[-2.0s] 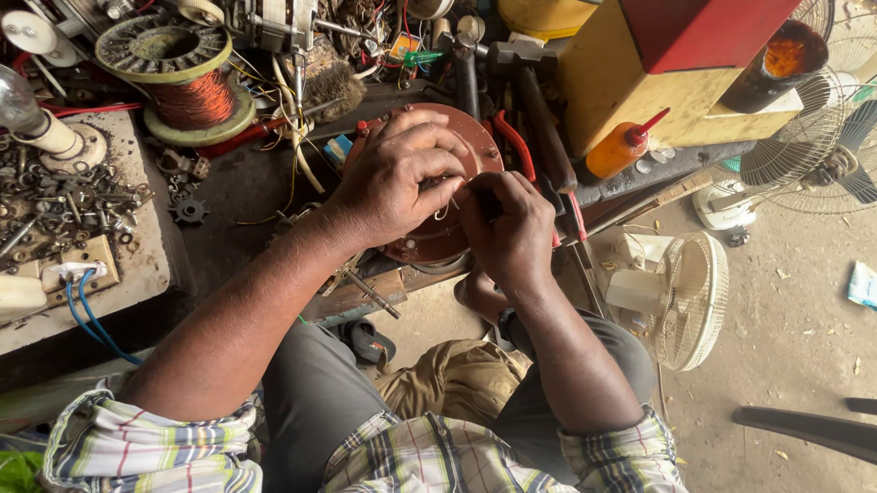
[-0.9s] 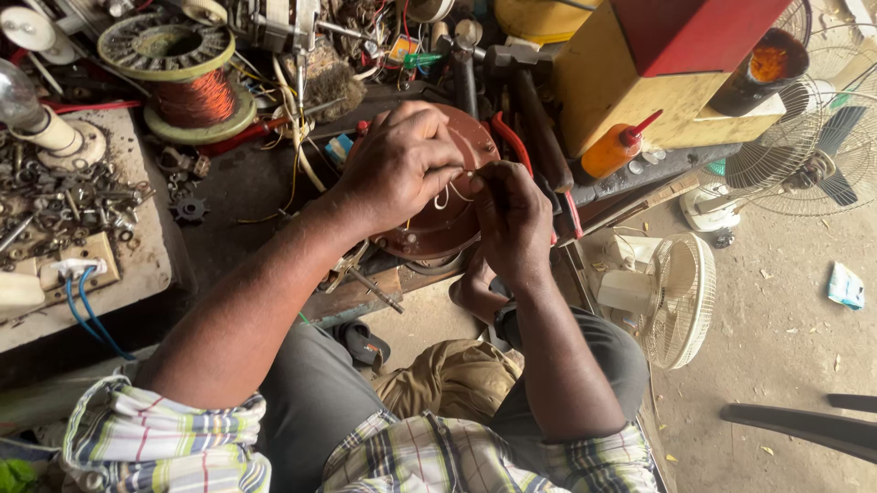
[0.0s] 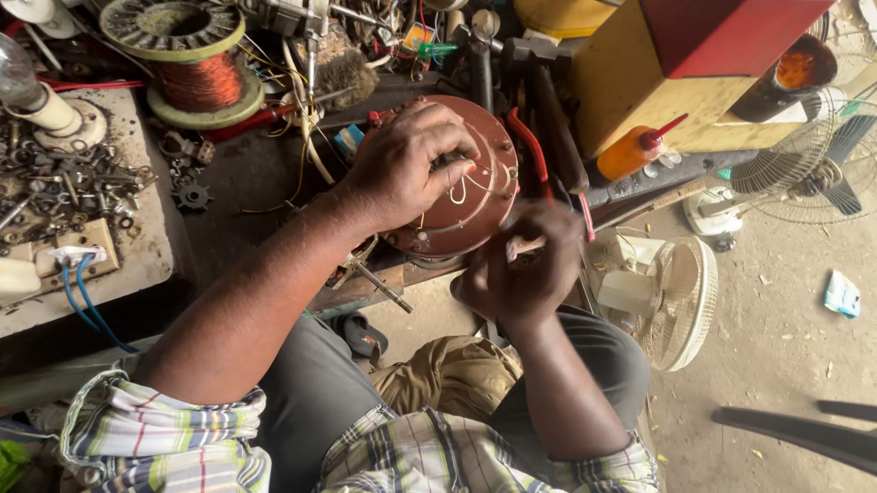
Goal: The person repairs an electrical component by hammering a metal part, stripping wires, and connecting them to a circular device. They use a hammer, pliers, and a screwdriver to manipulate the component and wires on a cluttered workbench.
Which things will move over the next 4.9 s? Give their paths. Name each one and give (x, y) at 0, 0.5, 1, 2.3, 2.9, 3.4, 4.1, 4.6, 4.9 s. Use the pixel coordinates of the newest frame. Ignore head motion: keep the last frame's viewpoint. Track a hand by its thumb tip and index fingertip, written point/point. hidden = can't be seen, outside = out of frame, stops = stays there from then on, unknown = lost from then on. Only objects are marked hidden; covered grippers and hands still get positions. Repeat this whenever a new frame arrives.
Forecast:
small white capacitor with red end and leads: hidden hidden hidden hidden hidden (463, 147) (461, 151) (472, 155) (502, 168)
left hand: (471, 166)/(461, 157) (463, 184)/(470, 177) (475, 185)/(466, 171) (474, 182)/(461, 171) (473, 181)/(466, 172) (456, 129)/(444, 112) (456, 136)/(432, 129) (465, 141)/(431, 146) (467, 131)/(428, 146)
right hand: (505, 228)/(524, 217) (491, 194)/(496, 184) (486, 200)/(490, 186) (471, 212)/(479, 204) (519, 184)/(523, 186) (508, 199)/(526, 194) (459, 169)/(489, 124) (470, 169)/(506, 141) (527, 209)/(521, 159)

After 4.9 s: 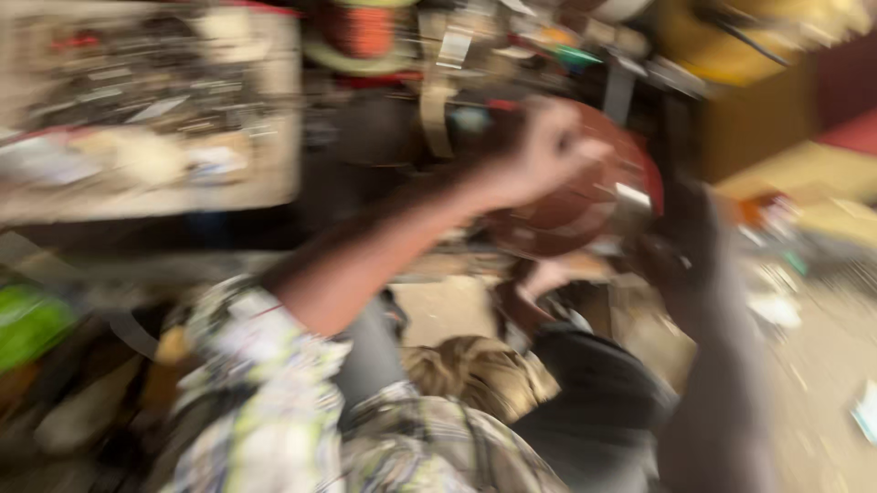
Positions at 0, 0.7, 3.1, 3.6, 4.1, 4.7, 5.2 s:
small white capacitor with red end and leads: (632, 196) (545, 327) (455, 328) (477, 347) (470, 351) (478, 368) (409, 388)
left hand: (608, 149)/(560, 151) (592, 176)/(567, 155) unknown
right hand: (645, 244)/(656, 193) (552, 348)/(565, 314) (473, 352)/(472, 300) (483, 373)/(490, 320) (482, 368)/(475, 320) (487, 387)/(493, 339) (454, 429)/(447, 384)

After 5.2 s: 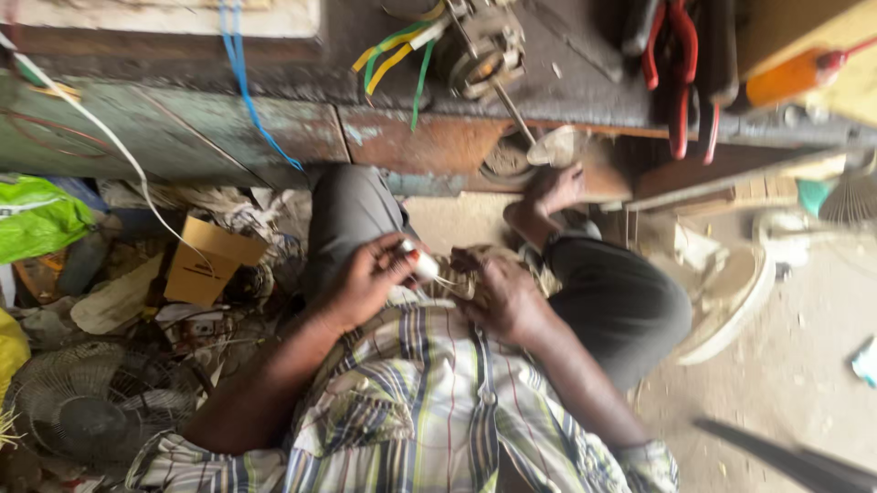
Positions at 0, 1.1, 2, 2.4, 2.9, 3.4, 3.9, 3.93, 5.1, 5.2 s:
small white capacitor with red end and leads: (421, 263) (415, 260) (348, 216) (365, 205) (369, 204) (390, 204) (408, 200) (407, 200) (390, 199) hidden
single green motor wire: (419, 85) (419, 85) (419, 85) (429, 102) (429, 102) (431, 100) (426, 94) (425, 93) (428, 100) (429, 101)
left hand: (416, 261)/(426, 256) (442, 276)/(445, 254) (374, 213)/(374, 212) (388, 201)/(392, 196) (387, 195)/(392, 189) (404, 178)/(414, 164) (420, 154)/(429, 149) (419, 153)/(428, 149) (420, 182)/(422, 169) (420, 181)/(422, 168)
right hand: (462, 306)/(461, 257) (446, 276)/(446, 253) (440, 187)/(447, 163) (420, 167)/(423, 160) (422, 164)/(423, 157) (435, 167)/(439, 157) (453, 168)/(452, 162) (454, 169)/(454, 162) (436, 172)/(432, 159) (437, 172)/(433, 157)

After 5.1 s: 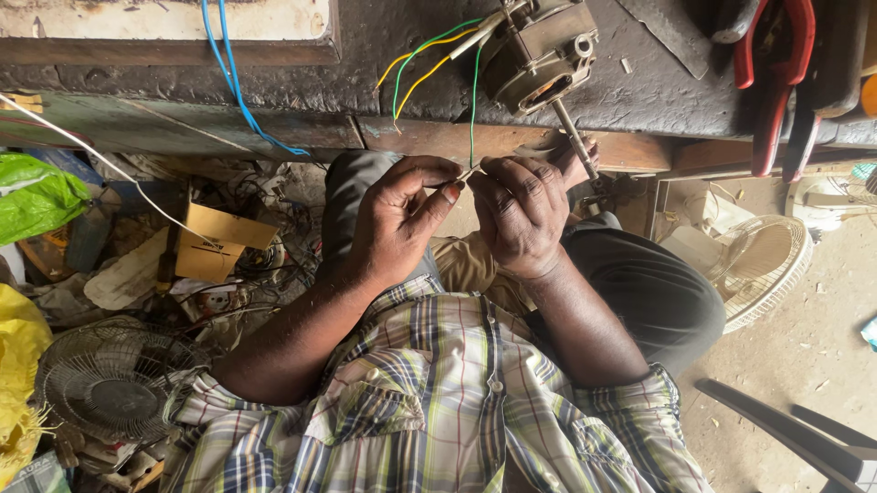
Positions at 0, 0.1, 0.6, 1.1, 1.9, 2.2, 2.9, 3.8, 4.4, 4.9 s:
small white capacitor with red end and leads: (421, 212) hidden hidden hidden hidden hidden hidden hidden (438, 206) (431, 182)
single green motor wire: (474, 104) (475, 106) (473, 107) (473, 115) (480, 113) (476, 117) (481, 118) (482, 120) (478, 117) (481, 109)
left hand: (455, 193)/(458, 178) (455, 192)/(458, 177) (459, 189)/(464, 172) (460, 182)/(469, 172) (460, 181)/(467, 171) (460, 185)/(469, 176) (461, 184)/(469, 178) (465, 184)/(472, 177) (458, 200)/(459, 169) (415, 193)/(411, 171)
right hand: (476, 186)/(474, 175) (477, 186)/(474, 173) (482, 176)/(485, 167) (494, 170)/(499, 158) (489, 175)/(475, 186) (489, 183)/(501, 173) (497, 179)/(496, 178) (493, 189)/(494, 183) (505, 176)/(496, 184) (499, 166)/(494, 172)

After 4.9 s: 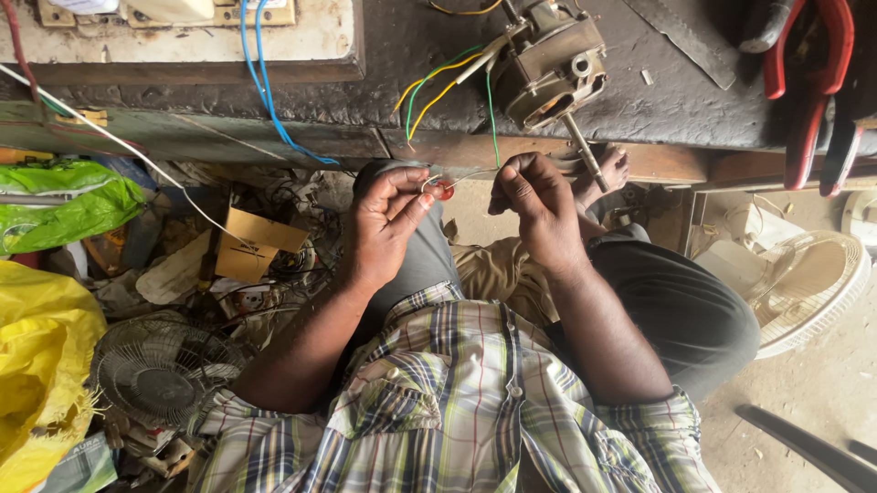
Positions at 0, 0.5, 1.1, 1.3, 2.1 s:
small white capacitor with red end and leads: (443, 189) (429, 202) (412, 193) (402, 184) (393, 143)
left hand: (428, 199)/(424, 178) (413, 197)/(414, 188) (403, 181)/(401, 172) (397, 167)/(395, 156) (395, 80)/(391, 71)
right hand: (509, 173)/(505, 178) (465, 217)/(471, 206) (423, 108)/(413, 109) (431, 100)/(404, 111) (469, 78)/(410, 46)

